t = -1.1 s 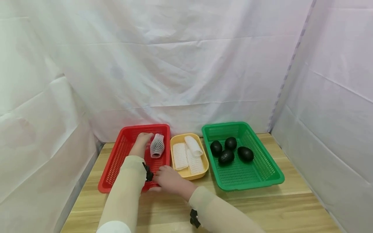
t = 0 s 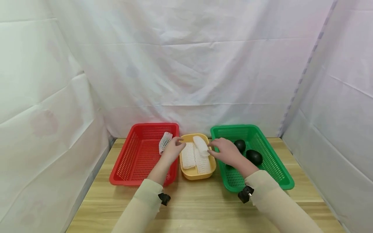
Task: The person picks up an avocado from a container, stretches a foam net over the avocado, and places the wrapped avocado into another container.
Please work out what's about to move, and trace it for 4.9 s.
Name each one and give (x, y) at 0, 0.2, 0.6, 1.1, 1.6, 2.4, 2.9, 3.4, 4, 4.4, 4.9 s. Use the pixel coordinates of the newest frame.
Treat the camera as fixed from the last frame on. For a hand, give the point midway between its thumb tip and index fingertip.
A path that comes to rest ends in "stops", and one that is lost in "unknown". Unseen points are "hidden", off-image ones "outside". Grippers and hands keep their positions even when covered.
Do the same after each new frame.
dark green avocado: (231, 163) (231, 163) (233, 161) (235, 160) (242, 171) (229, 157) (212, 158) (203, 166) (197, 184) (198, 185) (199, 176)
left hand: (184, 142) (191, 147) (202, 156) (210, 164) (211, 165) (213, 168) (208, 163) (199, 170) (195, 178) (194, 179) (192, 173)
right hand: (208, 150) (216, 151) (225, 156) (230, 160) (239, 172) (226, 156) (211, 153) (205, 161) (196, 183) (201, 183) (203, 177)

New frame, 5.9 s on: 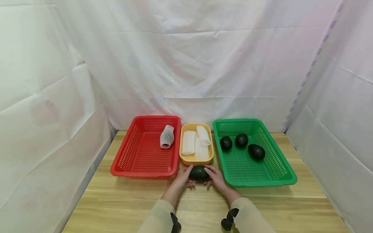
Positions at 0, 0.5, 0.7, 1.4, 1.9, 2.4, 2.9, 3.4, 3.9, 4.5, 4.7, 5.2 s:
dark green avocado: (199, 173) (198, 172) (197, 172) (198, 173) (198, 173) (199, 178) (196, 187) (196, 180) (198, 172) stops
left hand: (193, 169) (191, 168) (189, 168) (188, 171) (188, 172) (193, 176) (192, 163) (188, 158) stops
right hand: (204, 169) (204, 169) (204, 169) (204, 169) (205, 170) (204, 169) (194, 178) (195, 182) (197, 173) (198, 164) (200, 159) (199, 153)

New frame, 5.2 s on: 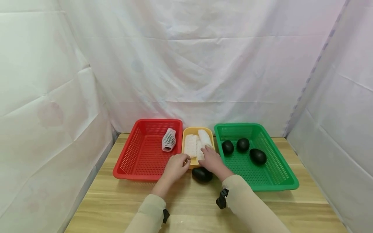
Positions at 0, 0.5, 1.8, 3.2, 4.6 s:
white foam net sleeve: (205, 138) (204, 138) (207, 138) (199, 162) (185, 166)
left hand: (190, 162) (190, 162) (189, 157) (191, 161) (176, 169)
right hand: (200, 156) (200, 152) (214, 144) (207, 161) (203, 177)

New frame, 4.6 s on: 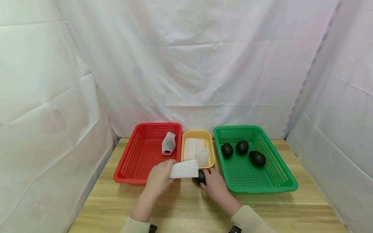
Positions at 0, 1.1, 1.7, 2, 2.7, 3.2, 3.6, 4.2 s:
dark green avocado: (200, 177) (203, 181) (213, 170) (213, 169) (213, 170) (208, 172) (204, 172) (200, 173)
white foam net sleeve: (185, 169) (182, 168) (183, 169) (185, 171) (187, 172) (189, 174) stops
left hand: (176, 172) (173, 171) (173, 173) (173, 175) (174, 175) (178, 176) (180, 176) (183, 176)
right hand: (203, 179) (203, 184) (216, 171) (219, 167) (218, 167) (210, 170) (205, 171) (206, 173)

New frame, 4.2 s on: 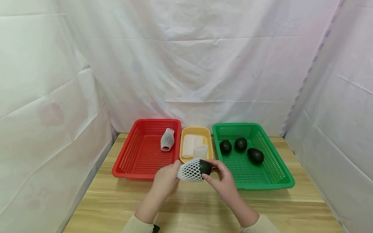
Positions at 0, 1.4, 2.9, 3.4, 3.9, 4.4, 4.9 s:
dark green avocado: (198, 169) (197, 166) (192, 159) (192, 158) (190, 158) (194, 160) (194, 161)
white foam net sleeve: (190, 170) (189, 164) (190, 154) (190, 153) (189, 154) (193, 157) (194, 157)
left hand: (181, 172) (181, 158) (193, 155) (194, 156) (193, 158) (199, 160) (199, 161)
right hand: (204, 170) (207, 168) (197, 170) (198, 167) (208, 164) (203, 162) (204, 161)

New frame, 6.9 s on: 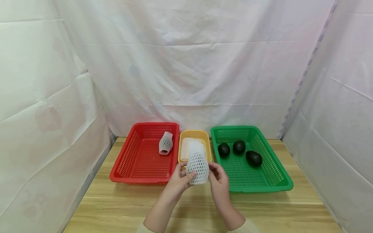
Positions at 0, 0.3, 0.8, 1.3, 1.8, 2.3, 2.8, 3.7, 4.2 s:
dark green avocado: (198, 169) (189, 166) (162, 160) (157, 152) (155, 143) (154, 137) (148, 139) (150, 144) (150, 146)
white foam net sleeve: (197, 164) (189, 163) (162, 156) (157, 149) (155, 140) (155, 135) (148, 137) (150, 143) (151, 145)
left hand: (193, 168) (184, 165) (159, 161) (153, 154) (150, 143) (149, 138) (146, 140) (145, 144) (147, 146)
right hand: (207, 167) (199, 168) (176, 180) (161, 186) stops

